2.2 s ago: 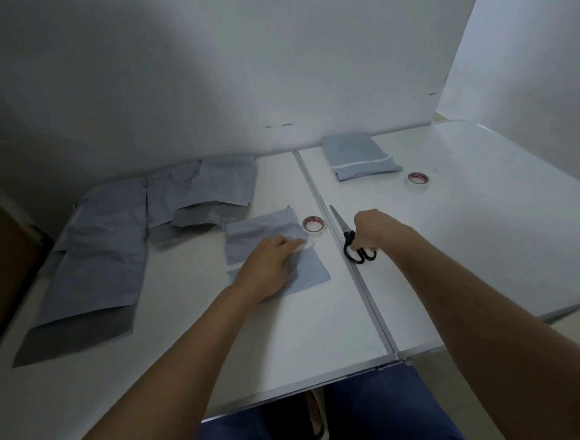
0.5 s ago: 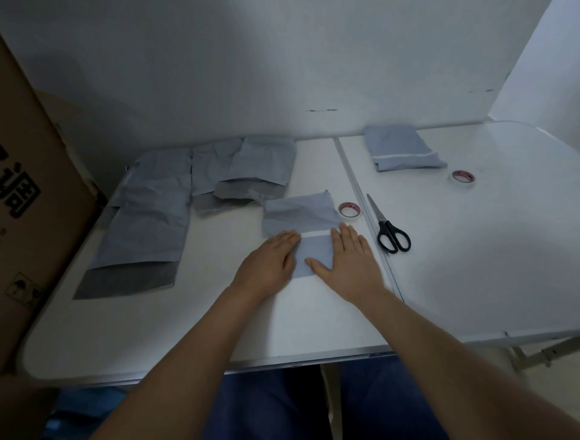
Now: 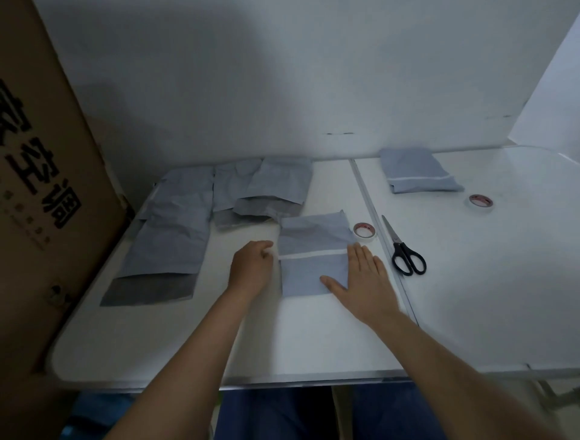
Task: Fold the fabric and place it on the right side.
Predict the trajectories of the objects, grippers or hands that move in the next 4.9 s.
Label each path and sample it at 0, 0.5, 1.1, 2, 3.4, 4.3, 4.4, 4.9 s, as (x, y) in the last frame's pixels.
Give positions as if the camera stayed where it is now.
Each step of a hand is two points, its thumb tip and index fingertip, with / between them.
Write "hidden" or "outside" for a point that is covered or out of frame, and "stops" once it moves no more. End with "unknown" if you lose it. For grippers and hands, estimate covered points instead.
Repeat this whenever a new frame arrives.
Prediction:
grey fabric pouch: (314, 254) (323, 253) (323, 242) (314, 249) (314, 258) (341, 221) (354, 210) (405, 150)
left hand: (265, 251)/(268, 240) (285, 247)/(277, 252) (299, 243)/(296, 247) (288, 239)/(285, 243) (286, 260)/(283, 265) (306, 208)/(306, 213) (318, 193)/(319, 198) (382, 137)/(380, 139)
right hand: (326, 276)/(352, 243) (386, 259)/(377, 252) (365, 239)/(364, 261) (358, 240)/(356, 250) (352, 263)/(353, 264) (383, 205)/(384, 204) (396, 194)/(398, 192) (441, 132)/(441, 129)

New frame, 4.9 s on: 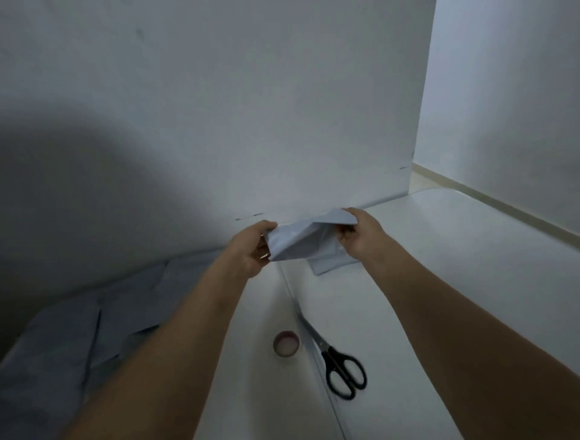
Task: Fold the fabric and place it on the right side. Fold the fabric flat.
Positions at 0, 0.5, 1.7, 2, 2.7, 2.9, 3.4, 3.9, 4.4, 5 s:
grey fabric pouch: (308, 237) (343, 240) (341, 258) (352, 258) stops
grey fabric pouch: (186, 286) (186, 286) (186, 286) (186, 286) (186, 286) (185, 299) (184, 291) (200, 327) (239, 439) (215, 427)
left hand: (278, 229)/(278, 232) (321, 240)/(318, 243) (327, 265)/(325, 254) (327, 270)/(323, 254) (230, 314)/(233, 298) (164, 350)/(167, 334) (156, 328)/(157, 346) (189, 383)/(187, 392) (190, 415)/(202, 403) (173, 406)/(186, 377)
right hand: (338, 211)/(336, 210) (373, 232)/(375, 230) (357, 248)/(361, 240) (396, 267)/(401, 256) (281, 284)/(287, 266) (231, 313)/(234, 291) (235, 324)/(229, 307) (267, 314)/(251, 295) (247, 404)/(231, 392) (187, 405)/(198, 364)

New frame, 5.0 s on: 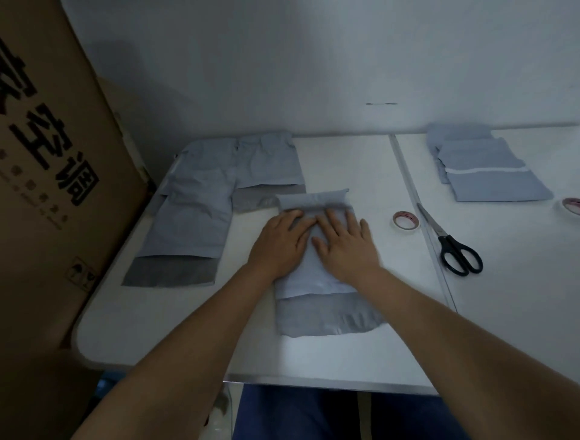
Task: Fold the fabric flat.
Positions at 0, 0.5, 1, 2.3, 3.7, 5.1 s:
grey fabric pouch: (319, 265) (323, 261) (325, 258) (322, 241) (324, 244) (322, 240)
left hand: (306, 232)/(310, 220) (304, 253)/(306, 248) (291, 303)/(296, 292) (284, 264)/(287, 263) (280, 275)/(292, 264) (286, 239)/(286, 234)
right hand: (315, 236)/(322, 213) (343, 247)/(335, 243) (370, 274)/(356, 276) (366, 260)/(374, 237) (381, 298)/(371, 273) (309, 286)/(307, 250)

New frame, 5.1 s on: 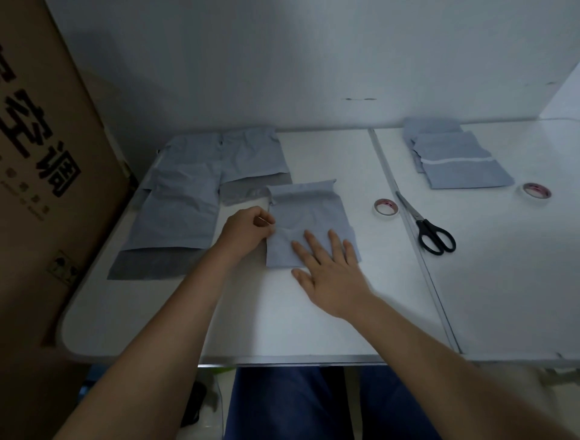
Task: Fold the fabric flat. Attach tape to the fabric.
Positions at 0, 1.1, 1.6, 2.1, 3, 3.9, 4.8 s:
white tape roll with red core: (386, 209) (386, 209) (385, 207) (348, 206) (312, 200) (307, 199) (295, 191)
left hand: (274, 227)/(274, 223) (286, 252)/(290, 234) (291, 227)/(300, 213) (334, 205)/(335, 184) (290, 197)/(299, 187) (294, 184)/(296, 185) (278, 193)/(279, 198)
right hand: (297, 269)/(295, 237) (332, 265)/(344, 231) (388, 228)/(387, 211) (355, 210)/(350, 207) (319, 207)/(310, 203) (308, 181)/(300, 189) (280, 191)/(282, 189)

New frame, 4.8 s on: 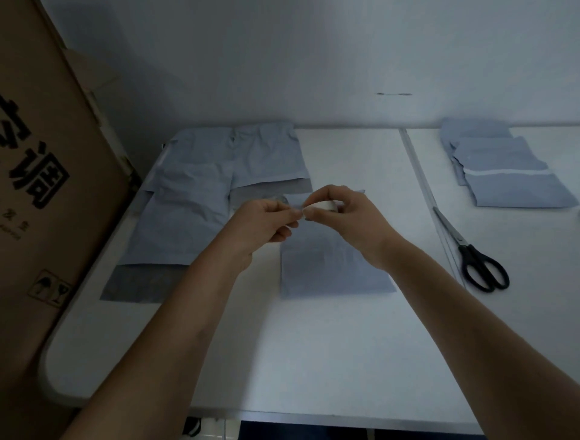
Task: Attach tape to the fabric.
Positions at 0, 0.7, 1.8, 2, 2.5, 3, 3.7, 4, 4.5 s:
white tape roll with red core: (321, 210) (316, 206) (331, 227) (324, 227) (325, 237) (323, 242) stops
left hand: (300, 209)/(300, 215) (297, 203)/(299, 209) (288, 218)/(291, 224) (283, 231)/(284, 238) (278, 237)/(280, 242) (279, 241)/(277, 248) (280, 239)/(275, 246) (283, 240)/(275, 246) (285, 242)/(266, 249)
right hand: (304, 209)/(305, 207) (324, 192)/(307, 200) (329, 211)/(329, 222) (329, 209)/(324, 231) (316, 229)/(326, 237) (310, 238)/(324, 239) (307, 241)/(320, 239) stops

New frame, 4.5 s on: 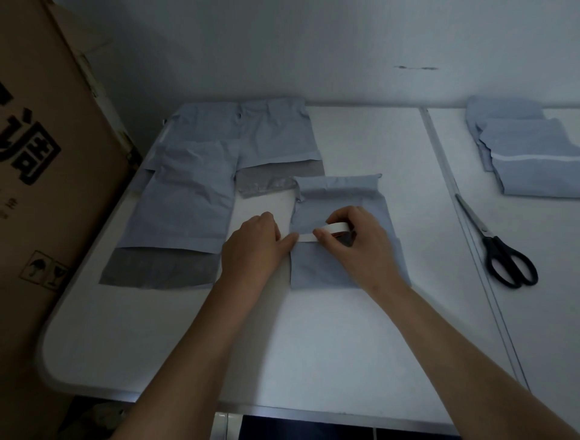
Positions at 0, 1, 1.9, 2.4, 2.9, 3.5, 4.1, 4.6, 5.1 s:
grey fabric pouch: (339, 241) (341, 241) (350, 244) stops
white tape roll with red core: (338, 231) (337, 231) (329, 232) (338, 230) (343, 231) (350, 231) (353, 226) (352, 232) (361, 230)
left hand: (295, 228)/(274, 235) (298, 245)/(307, 237) (295, 256)/(302, 246) (295, 255)/(303, 244) (294, 255)/(302, 245) (290, 260)/(302, 244) (291, 261)/(310, 238) stops
right hand: (318, 230)/(330, 226) (317, 229)/(330, 226) (317, 219)/(332, 224) (324, 220)/(340, 220) (328, 220)/(343, 218) (337, 222)/(348, 221) (332, 228)/(348, 230) (341, 217)/(353, 216) (349, 221)/(360, 212)

